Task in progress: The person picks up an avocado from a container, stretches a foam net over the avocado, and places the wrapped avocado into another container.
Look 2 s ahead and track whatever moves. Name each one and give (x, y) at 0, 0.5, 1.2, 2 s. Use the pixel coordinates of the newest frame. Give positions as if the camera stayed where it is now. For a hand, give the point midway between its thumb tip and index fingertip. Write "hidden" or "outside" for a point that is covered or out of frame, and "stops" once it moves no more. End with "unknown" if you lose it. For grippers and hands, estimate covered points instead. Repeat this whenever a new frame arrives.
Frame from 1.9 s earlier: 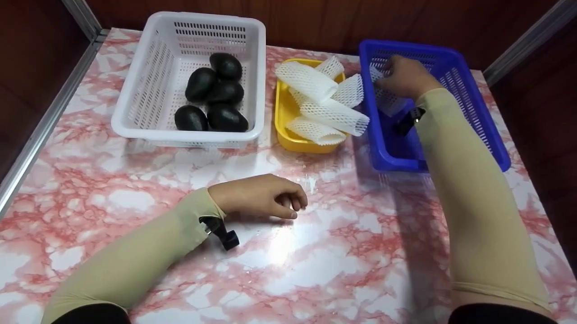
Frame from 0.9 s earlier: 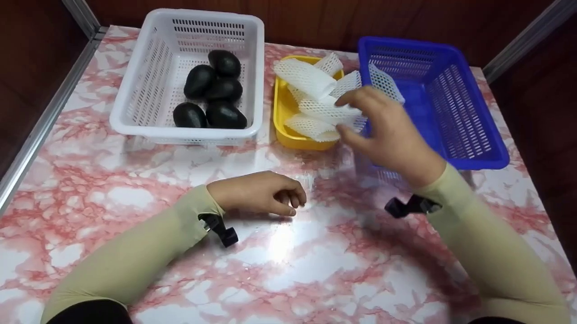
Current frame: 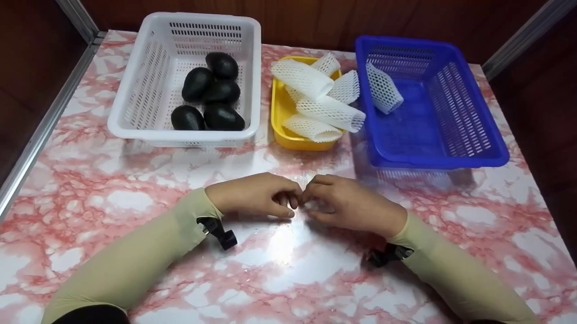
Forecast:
left hand: (300, 210) (300, 210) (302, 192) (251, 34)

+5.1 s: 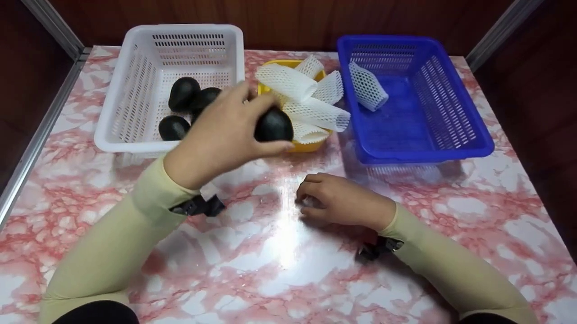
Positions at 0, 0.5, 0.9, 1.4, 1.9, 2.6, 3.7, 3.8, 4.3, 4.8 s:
dark green avocado: (272, 126) (297, 169) (305, 183) (308, 186) (313, 188) (314, 186) stops
white foam net sleeve: (287, 82) (287, 82) (287, 82) (287, 82) (287, 82) (287, 82) (287, 82) (287, 82) (287, 82) (298, 85)
left hand: (290, 126) (308, 167) (314, 183) (314, 185) (314, 188) (313, 187) (311, 182) (311, 179) (310, 125) (306, 85)
right hand: (303, 204) (320, 189) (326, 187) (328, 185) (330, 185) stops

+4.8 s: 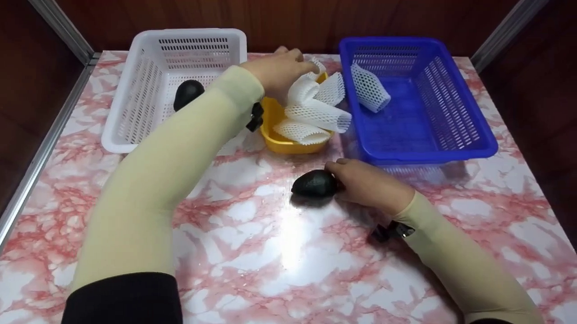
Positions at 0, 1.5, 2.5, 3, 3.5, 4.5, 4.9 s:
white foam net sleeve: (300, 87) (299, 74) (273, 130) (271, 175) (270, 185) (272, 195) (271, 197)
left hand: (307, 87) (297, 75) (269, 134) (260, 168) (254, 177) (279, 189) (281, 188)

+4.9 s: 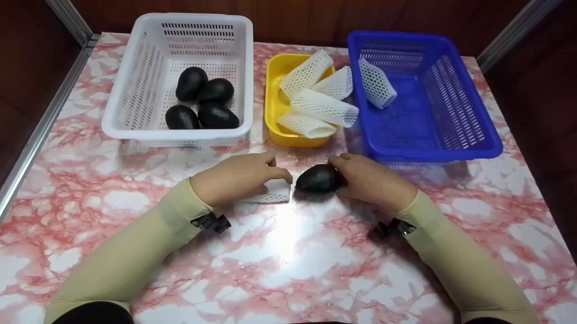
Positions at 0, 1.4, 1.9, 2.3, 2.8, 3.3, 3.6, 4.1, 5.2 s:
dark green avocado: (318, 178) (319, 178) (319, 179) (319, 179) (318, 179) (317, 180) (305, 176) (302, 180) (303, 180)
white foam net sleeve: (273, 190) (274, 192) (273, 193) (274, 193) (274, 192) (277, 191) (276, 192) (272, 187) (283, 182)
right hand: (339, 178) (339, 178) (339, 179) (340, 178) (339, 176) (322, 179) (313, 174) (307, 179) (306, 178)

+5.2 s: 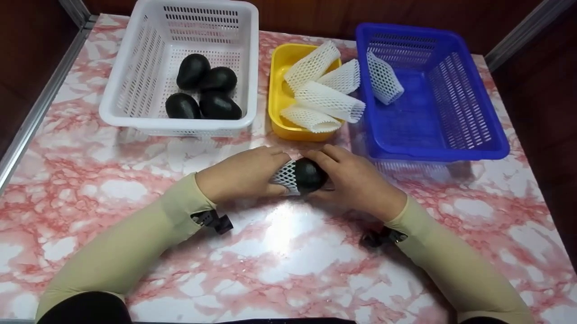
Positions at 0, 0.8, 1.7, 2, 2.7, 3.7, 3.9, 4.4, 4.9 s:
white foam net sleeve: (285, 176) (289, 176) (288, 175) (290, 176) (293, 178) (293, 170) (293, 171) (296, 172) (298, 173)
left hand: (293, 180) (302, 175) (293, 180) (295, 182) (307, 182) (298, 173) (302, 175) (303, 179) (306, 178)
right hand: (309, 173) (309, 172) (313, 171) (311, 172) (310, 176) (318, 165) (318, 167) (317, 168) (314, 171)

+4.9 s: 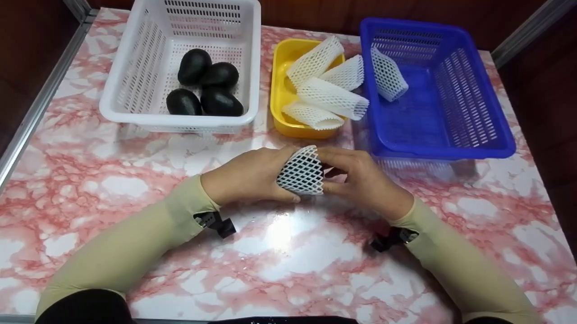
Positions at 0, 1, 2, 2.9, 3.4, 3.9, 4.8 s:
dark green avocado: (301, 171) (303, 168) (302, 174) (314, 167) (337, 144) (333, 134) (327, 135)
white foam net sleeve: (300, 171) (304, 168) (305, 173) (312, 167) (332, 141) (332, 132) (326, 134)
left hand: (308, 176) (307, 175) (305, 178) (302, 190) stops
right hand: (316, 169) (325, 164) (326, 152) (319, 171) (342, 137) (348, 122) (345, 125)

